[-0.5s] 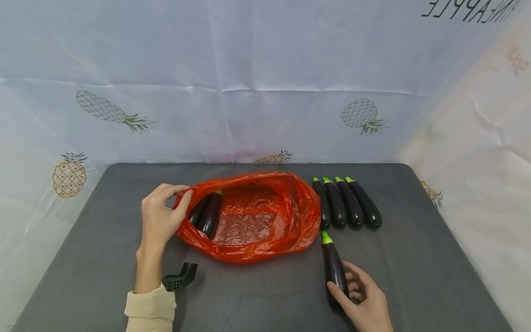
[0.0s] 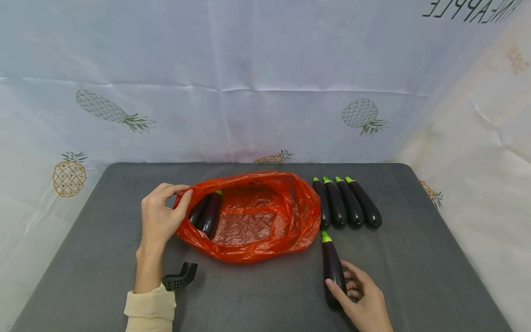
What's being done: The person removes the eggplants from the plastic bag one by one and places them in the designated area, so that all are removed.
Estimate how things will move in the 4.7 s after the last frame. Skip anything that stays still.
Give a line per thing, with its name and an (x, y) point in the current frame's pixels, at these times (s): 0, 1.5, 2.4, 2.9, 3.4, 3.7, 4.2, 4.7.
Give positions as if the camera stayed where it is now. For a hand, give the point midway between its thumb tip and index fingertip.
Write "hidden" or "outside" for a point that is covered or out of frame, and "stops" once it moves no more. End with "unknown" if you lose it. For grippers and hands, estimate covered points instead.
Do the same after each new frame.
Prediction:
right hand: (335, 272) (342, 257) (290, 238) (259, 225) (233, 214) (221, 213) (213, 208) (210, 212)

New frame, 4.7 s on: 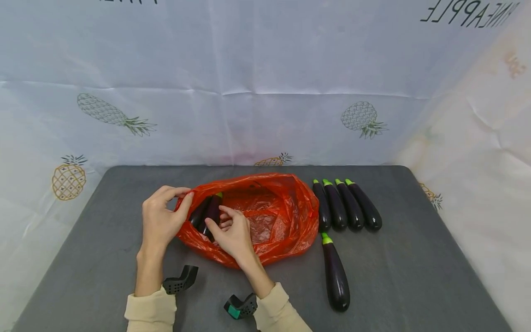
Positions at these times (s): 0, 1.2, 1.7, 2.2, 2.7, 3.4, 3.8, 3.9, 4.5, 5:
purple eggplant: (212, 216) (212, 216) (216, 220) (226, 219) (227, 217) (228, 216) (227, 220) (228, 222) (228, 227) (235, 236)
right hand: (210, 214) (209, 219) (215, 219) (222, 219) (224, 216) (223, 215) (222, 220) (222, 222) (223, 230) (230, 239)

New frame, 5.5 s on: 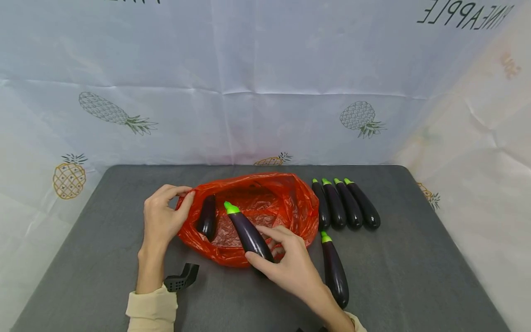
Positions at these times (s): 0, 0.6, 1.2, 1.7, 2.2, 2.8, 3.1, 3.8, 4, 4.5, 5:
purple eggplant: (251, 239) (287, 242) (322, 239) (351, 254) (354, 260) (354, 266) stops
right hand: (248, 244) (288, 248) (325, 246) (355, 259) (358, 264) (358, 269) (356, 269) (357, 268) (359, 267) (359, 267) (362, 257)

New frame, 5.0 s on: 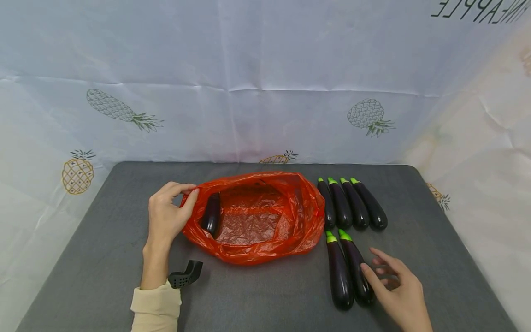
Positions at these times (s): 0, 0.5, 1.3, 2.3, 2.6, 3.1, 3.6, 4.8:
right hand: (368, 259) (355, 252) (313, 239) (235, 219) (222, 211) (211, 210) (210, 212) (210, 218)

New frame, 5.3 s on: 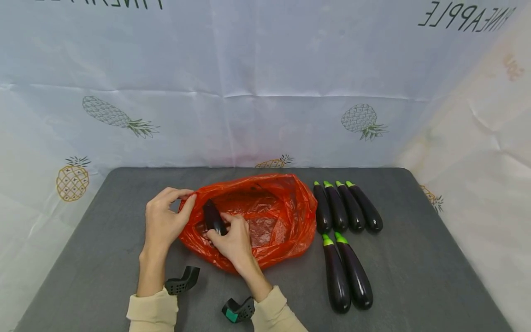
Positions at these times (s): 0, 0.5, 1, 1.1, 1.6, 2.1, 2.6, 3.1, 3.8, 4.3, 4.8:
purple eggplant: (213, 219) (216, 219) (217, 218) (217, 218) (217, 222) (220, 222) (222, 224) (226, 227) (241, 231) (264, 236) (288, 240)
right hand: (211, 224) (213, 222) (214, 221) (214, 222) (213, 226) (217, 227) (219, 231) (224, 234) (241, 239) (265, 245) (291, 249)

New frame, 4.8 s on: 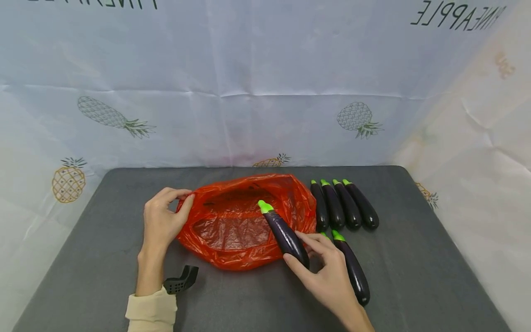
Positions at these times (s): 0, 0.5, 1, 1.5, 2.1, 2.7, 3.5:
purple eggplant: (285, 238) (310, 239) (338, 243) (367, 249) (370, 257) stops
right hand: (289, 247) (314, 247) (345, 250) (374, 259) (378, 265) stops

